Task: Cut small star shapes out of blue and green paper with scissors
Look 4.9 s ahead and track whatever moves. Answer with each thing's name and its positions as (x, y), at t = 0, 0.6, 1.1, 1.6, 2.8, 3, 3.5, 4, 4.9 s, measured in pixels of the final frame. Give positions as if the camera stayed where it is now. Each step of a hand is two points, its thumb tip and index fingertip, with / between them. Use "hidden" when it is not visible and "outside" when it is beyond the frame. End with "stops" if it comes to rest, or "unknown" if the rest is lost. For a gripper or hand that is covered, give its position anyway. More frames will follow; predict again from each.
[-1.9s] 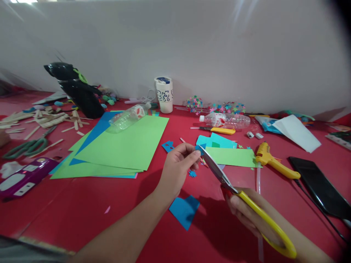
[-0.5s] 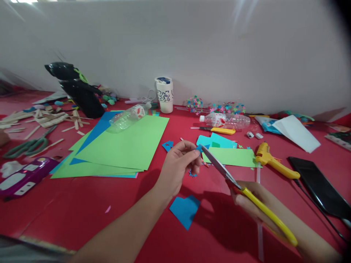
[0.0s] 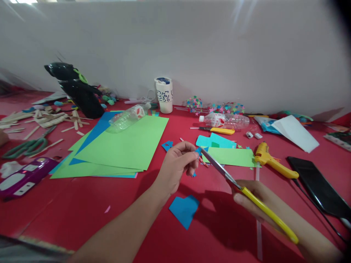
right hand: (229, 196)/(247, 203) (225, 195)/(246, 202) (229, 196)/(246, 206) (239, 198)/(242, 210) (234, 194)/(242, 211) (234, 195)/(244, 209) (232, 194)/(243, 209) (236, 197)/(241, 211) (232, 194)/(246, 207)

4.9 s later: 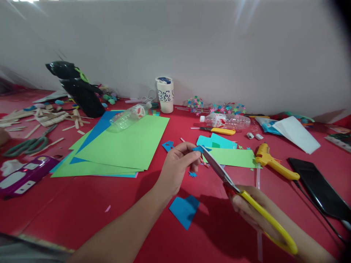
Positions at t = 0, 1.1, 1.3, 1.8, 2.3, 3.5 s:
yellow-handled scissors: (243, 194) (242, 192) (241, 192) (237, 192) hidden (267, 173)
tiny blue paper cutout: (198, 150) (200, 147) (198, 148) (197, 147) (237, 189) (237, 176)
left hand: (200, 153)/(198, 155) (200, 151)/(199, 153) (199, 151)/(199, 153) (199, 151)/(199, 153) (239, 193)/(233, 195) (242, 183)/(237, 185)
right hand: (233, 195)/(246, 208) (224, 193)/(245, 205) (222, 194)/(242, 205) (221, 196)/(241, 206) unknown

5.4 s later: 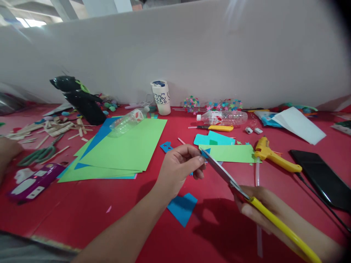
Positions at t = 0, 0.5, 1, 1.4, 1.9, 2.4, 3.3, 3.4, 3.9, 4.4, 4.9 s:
yellow-handled scissors: (252, 201) (252, 200) (251, 199) (248, 197) stops
left hand: (204, 159)/(200, 160) (204, 158)/(199, 160) (204, 158)/(200, 161) (204, 156)/(201, 160) (203, 157)/(200, 159) (204, 158)/(201, 162) (205, 157)/(201, 162) (204, 158)/(201, 162) (198, 153)/(197, 157) (200, 154)/(200, 156) (204, 156)/(203, 159)

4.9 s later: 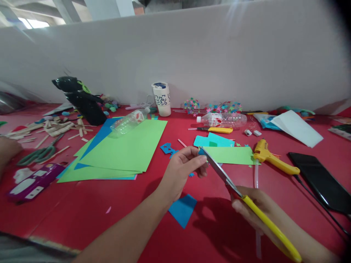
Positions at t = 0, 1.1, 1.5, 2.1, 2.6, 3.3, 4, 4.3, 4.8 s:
left hand: (204, 158)/(203, 161) (198, 151)/(198, 156) (199, 151)/(198, 156) (202, 153)/(200, 158) (198, 153)/(197, 157) stops
right hand: (229, 199)/(247, 211) (235, 203)/(242, 216) (237, 205)/(250, 219) (238, 202)/(248, 214) (236, 202)/(253, 214) (234, 200)/(245, 217) (231, 201)/(250, 213) (232, 201)/(250, 212) (237, 203)/(247, 214)

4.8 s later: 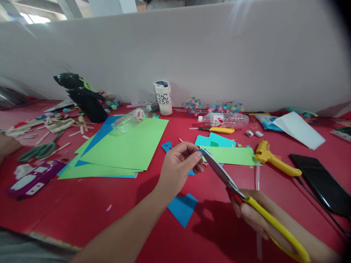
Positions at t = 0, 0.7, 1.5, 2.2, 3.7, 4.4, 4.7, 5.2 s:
yellow-handled scissors: (248, 200) (250, 200) (247, 200) (246, 200) (248, 180) (244, 178) (245, 174) (241, 167)
tiny blue paper cutout: (201, 151) (201, 152) (202, 151) (202, 151) (191, 172) stops
angular blue paper piece: (183, 209) (183, 209) (183, 209) (183, 209) (183, 209) (183, 209) (183, 209) (187, 201)
left hand: (201, 152)/(199, 157) (202, 153)/(200, 158) (202, 153)/(200, 157) (201, 154)/(202, 159) (188, 166)/(189, 164) (185, 155)/(185, 157) (179, 159)/(179, 157) (186, 210)/(190, 193)
right hand: (240, 204)/(249, 215) (240, 201)/(255, 214) (237, 200)/(248, 214) (236, 201)/(249, 215) (232, 180)/(246, 193) (230, 179)/(242, 193) (232, 175)/(241, 189) (228, 170)/(238, 181)

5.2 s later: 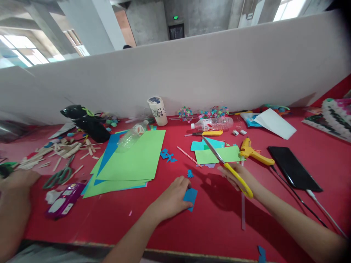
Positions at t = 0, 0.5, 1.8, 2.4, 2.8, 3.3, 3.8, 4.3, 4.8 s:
yellow-handled scissors: (227, 166) (205, 172) (223, 165) (219, 177) stops
angular blue paper piece: (190, 198) (195, 191) (191, 145) (182, 149) stops
left hand: (190, 204)/(191, 192) (195, 192)/(194, 180) (197, 152)/(198, 154) (190, 155)/(191, 158) stops
right hand: (217, 170)/(226, 177) (199, 180)/(205, 181) (215, 169)/(219, 177) (211, 183)/(221, 188) stops

